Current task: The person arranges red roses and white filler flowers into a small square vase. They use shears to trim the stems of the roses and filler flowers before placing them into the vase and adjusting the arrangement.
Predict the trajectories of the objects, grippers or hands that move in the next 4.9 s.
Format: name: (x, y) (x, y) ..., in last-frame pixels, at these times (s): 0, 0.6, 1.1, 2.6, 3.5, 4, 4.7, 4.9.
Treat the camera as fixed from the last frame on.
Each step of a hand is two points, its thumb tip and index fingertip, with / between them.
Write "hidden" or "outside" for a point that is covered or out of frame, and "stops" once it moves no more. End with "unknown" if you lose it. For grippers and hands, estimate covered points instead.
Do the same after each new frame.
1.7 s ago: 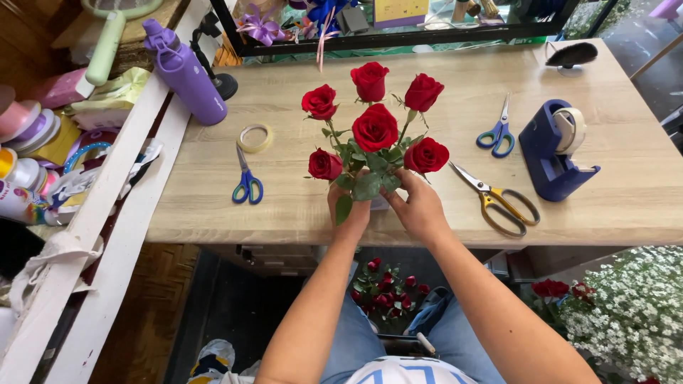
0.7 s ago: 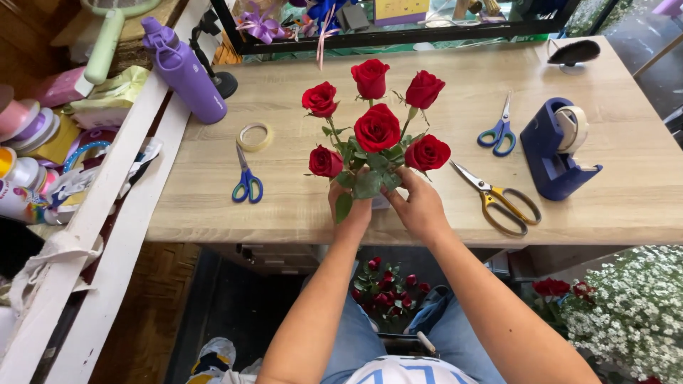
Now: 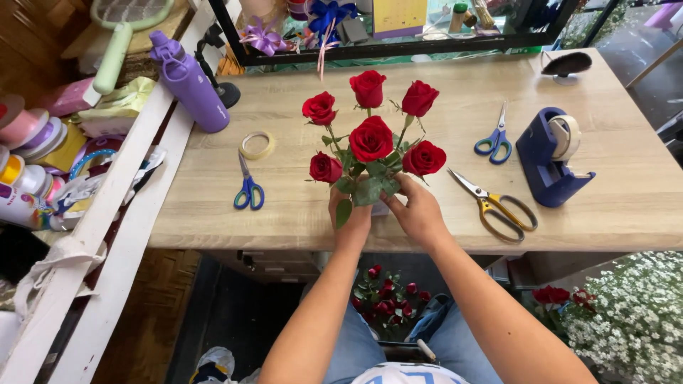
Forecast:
white filler flower stem: hidden hidden hidden hidden hidden hidden (598, 331) (619, 339)
left hand: (355, 185)/(357, 177) (363, 203)/(352, 172) (359, 197)/(361, 192) (378, 305)/(375, 300) (327, 322)/(325, 314) (339, 315)/(337, 308) (334, 317)/(332, 309) (339, 313)/(332, 309)
right hand: (377, 192)/(387, 177) (379, 196)/(388, 176) (396, 212)/(408, 186) (675, 312)/(667, 305) (598, 321)/(631, 337) (626, 336)/(632, 340) (584, 333)/(578, 331) (606, 348)/(594, 331)

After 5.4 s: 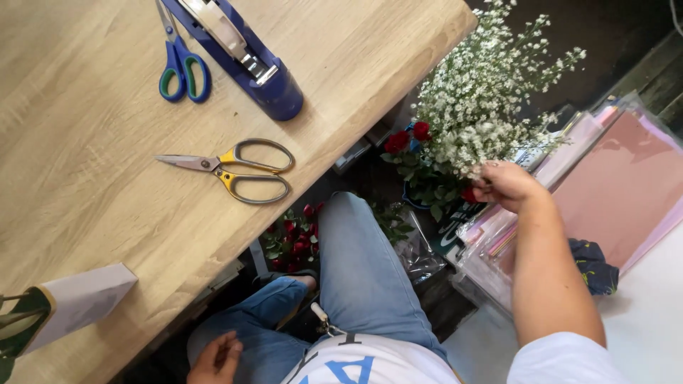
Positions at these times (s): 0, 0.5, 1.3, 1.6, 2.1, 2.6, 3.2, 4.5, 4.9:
yellow-handled shears: (226, 169) (226, 169) (226, 169) (226, 169) (226, 169) (241, 149) (224, 153) (245, 154) (245, 154)
white filler flower stem: (480, 155) (558, 166) (152, 152) (120, 159) (126, 163) (137, 172) stops
left hand: (238, 343)/(235, 334) (336, 276)/(332, 253) (242, 183)/(251, 168) (179, 187)/(186, 179) (171, 176)/(189, 172) (136, 210)/(123, 202) (161, 224)/(132, 208) (162, 244)/(133, 225) (160, 245)/(133, 227)
right hand: (477, 173)/(484, 176) (564, 190)/(553, 202) (356, 198)/(319, 159) (419, 178)/(397, 167) (393, 205)/(381, 195) (237, 118)/(239, 122) (218, 179)/(225, 172) (473, 151)/(463, 153) (466, 110)/(483, 102)

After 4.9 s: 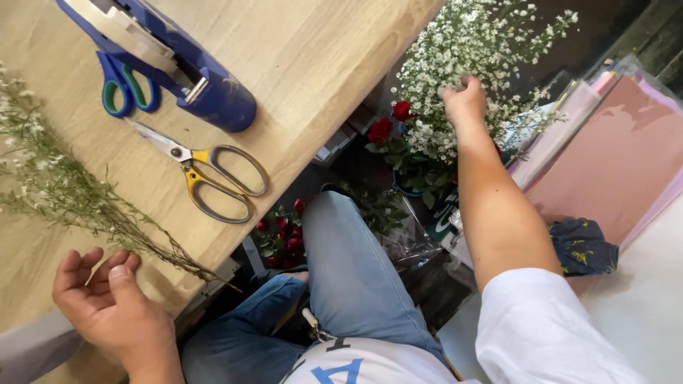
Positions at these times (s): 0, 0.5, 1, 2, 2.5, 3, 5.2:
white filler flower stem: hidden hidden hidden (422, 64) (445, 61) (466, 50) (100, 188)
left hand: (113, 273)/(77, 259) (115, 272)/(78, 258) (115, 272)/(79, 258) (116, 271)/(78, 256) (117, 271)/(79, 256) (117, 270)/(82, 254) (86, 197)/(91, 176)
right hand: (444, 88)/(462, 78) (427, 85)/(425, 67) (446, 65)/(440, 57) (412, 68)/(417, 58) (429, 77)/(422, 75) (446, 54)/(441, 50) (67, 122)/(111, 95)

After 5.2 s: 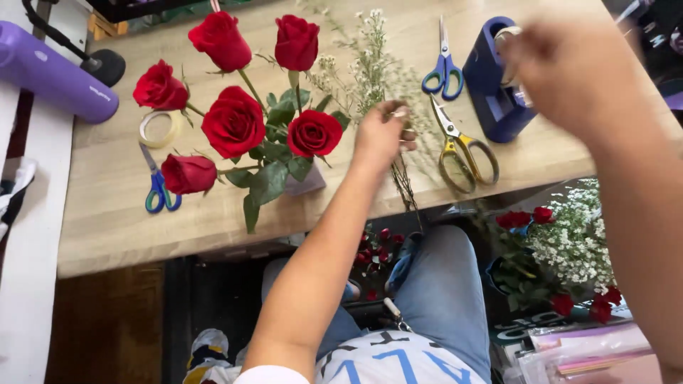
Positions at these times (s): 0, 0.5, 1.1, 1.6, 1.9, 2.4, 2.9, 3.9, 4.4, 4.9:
yellow-handled shears: (458, 145) (454, 141) (468, 154) (437, 135) (437, 132) (443, 143) (449, 172) (429, 132) (423, 127) (428, 157)
white filler flower stem: (411, 112) (408, 125) (416, 113) (410, 102) (408, 99) (411, 133) (414, 133) (419, 86) (416, 86) (452, 133)
left hand: (405, 112)/(408, 104) (389, 105)/(387, 101) (393, 78)/(393, 75) (371, 69)/(381, 77) (376, 65)/(388, 71) (380, 73)/(375, 79) (394, 84)/(380, 91) (399, 41)/(398, 53) (392, 44)/(393, 55) (388, 26)/(388, 28)
right hand: (497, 72)/(501, 73) (455, 165)/(475, 157) (467, 164)/(461, 172) (430, 132)/(431, 160) (430, 121)/(426, 155) (435, 141)/(437, 165) (446, 169)/(436, 197) (437, 118)/(414, 156) (434, 112)/(411, 148) (425, 170)/(438, 168)

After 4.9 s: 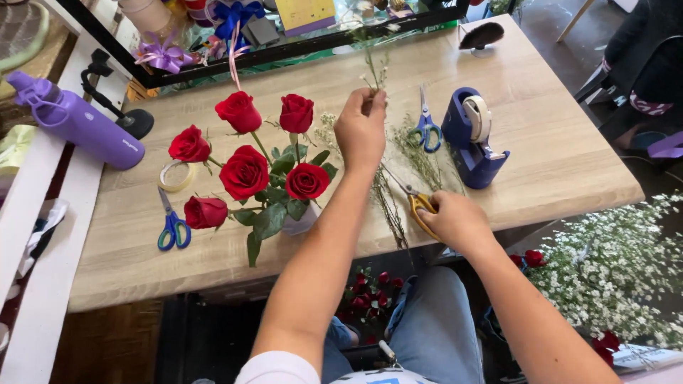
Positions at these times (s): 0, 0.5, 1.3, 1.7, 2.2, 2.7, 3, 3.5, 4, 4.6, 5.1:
small white flower sprig: (376, 73) (383, 103) (378, 175) (397, 156) (362, 177) (405, 202) (449, 174) (388, 212) (361, 248) (429, 212) (449, 215)
left hand: (380, 96)/(380, 97) (387, 187)/(385, 177) (392, 233)/(390, 227) (384, 247)/(385, 241) (366, 266)/(368, 262) (359, 268)/(361, 264) (357, 290)/(360, 290) (351, 293)/(351, 286) (345, 297)/(352, 294) (305, 235)/(282, 227) (309, 213)/(276, 205)
right hand: (415, 213)/(428, 211) (404, 195)/(411, 185) (395, 246)/(399, 238) (396, 264)/(401, 241) (374, 300)/(372, 283) (370, 276)/(373, 277) (379, 275)/(380, 277) (356, 298)/(359, 298) (357, 291)/(354, 290) (390, 267)/(384, 265) (407, 268)/(404, 267)

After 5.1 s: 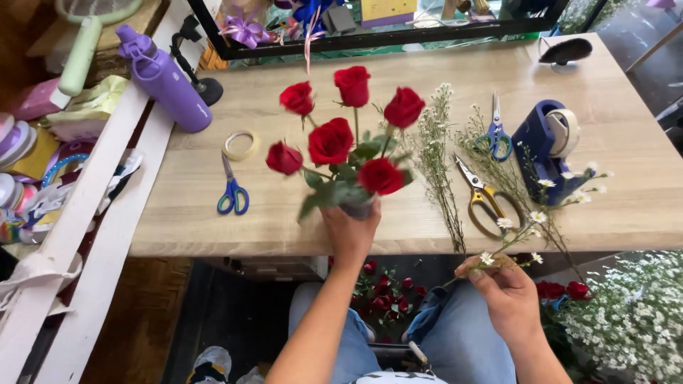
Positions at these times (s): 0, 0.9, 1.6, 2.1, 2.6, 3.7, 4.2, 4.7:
small square vase of red roses: (354, 201) (341, 210) stops
small white flower sprig: (528, 224) (440, 179) (447, 116) (447, 129) (395, 117) (379, 127) (376, 134) (368, 131)
left hand: (375, 201)/(344, 188) (352, 222)/(341, 190) (355, 220)/(343, 186) (358, 224)/(348, 190) (355, 219)/(346, 193) stops
right hand: (472, 271)/(469, 269) (398, 218)/(398, 217) (402, 176)/(401, 176) (400, 176)/(404, 177) (380, 185)/(376, 186) (372, 191)/(374, 197) (370, 193)/(375, 205) (389, 203)/(390, 197)

